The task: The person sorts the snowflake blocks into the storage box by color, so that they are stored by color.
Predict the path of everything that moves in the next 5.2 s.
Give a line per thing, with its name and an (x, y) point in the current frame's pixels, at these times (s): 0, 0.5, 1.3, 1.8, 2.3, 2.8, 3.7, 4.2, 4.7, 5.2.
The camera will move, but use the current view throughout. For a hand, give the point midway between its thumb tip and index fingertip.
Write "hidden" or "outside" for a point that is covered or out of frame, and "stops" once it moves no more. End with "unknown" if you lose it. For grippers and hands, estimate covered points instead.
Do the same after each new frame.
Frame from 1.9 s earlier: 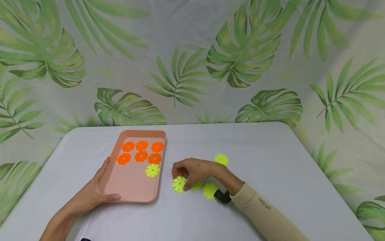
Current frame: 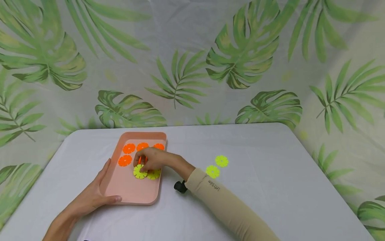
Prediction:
right hand: (142, 169) (140, 168) (140, 166) (144, 160) (162, 152) (182, 149) (209, 150) (218, 156) (222, 159) (222, 161)

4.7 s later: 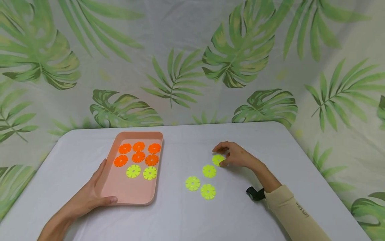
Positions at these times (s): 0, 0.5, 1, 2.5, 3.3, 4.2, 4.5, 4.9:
yellow snowflake block: (218, 159) (219, 159) (219, 161) (175, 153) (150, 158) (125, 168) (120, 168) (116, 173)
right hand: (219, 158) (219, 160) (221, 158) (178, 151) (153, 156) (129, 164) (124, 165) (122, 169)

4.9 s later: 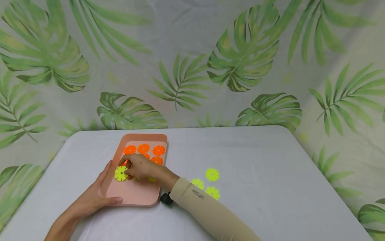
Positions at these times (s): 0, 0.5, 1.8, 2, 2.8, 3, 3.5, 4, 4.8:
right hand: (127, 170) (128, 170) (168, 152) (174, 152) (201, 159) (205, 161) (213, 168) (216, 172) (211, 171)

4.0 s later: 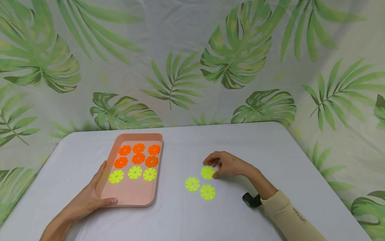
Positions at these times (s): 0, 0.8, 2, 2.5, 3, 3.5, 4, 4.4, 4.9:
yellow snowflake block: (208, 173) (203, 169) (177, 161) (165, 163) (155, 165) (147, 171) (145, 181) (147, 187) (146, 193)
right hand: (211, 170) (206, 169) (181, 159) (170, 160) (160, 162) (151, 167) (149, 177) stops

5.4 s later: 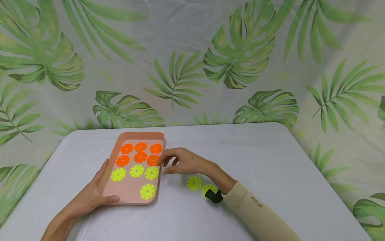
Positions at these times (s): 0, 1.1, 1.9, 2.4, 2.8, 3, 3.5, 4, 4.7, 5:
yellow snowflake block: (194, 183) (194, 183) (194, 183) (193, 183) (193, 183) (193, 183) (192, 179) (187, 174) (173, 164) (166, 163)
right hand: (165, 168) (189, 171) (195, 178) (197, 181) (199, 182) (199, 181) (194, 175) (189, 170) (177, 162) (171, 160)

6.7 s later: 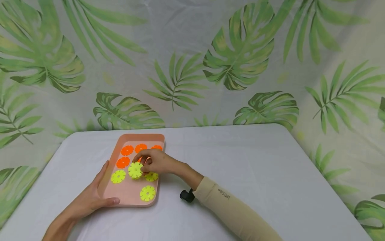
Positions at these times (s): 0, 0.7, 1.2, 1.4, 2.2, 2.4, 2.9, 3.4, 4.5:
yellow snowflake block: (135, 170) (130, 177) (129, 179) stops
right hand: (142, 167) (135, 173) (135, 176) (135, 176) (141, 169) (148, 165) (169, 163) (188, 168) (211, 187)

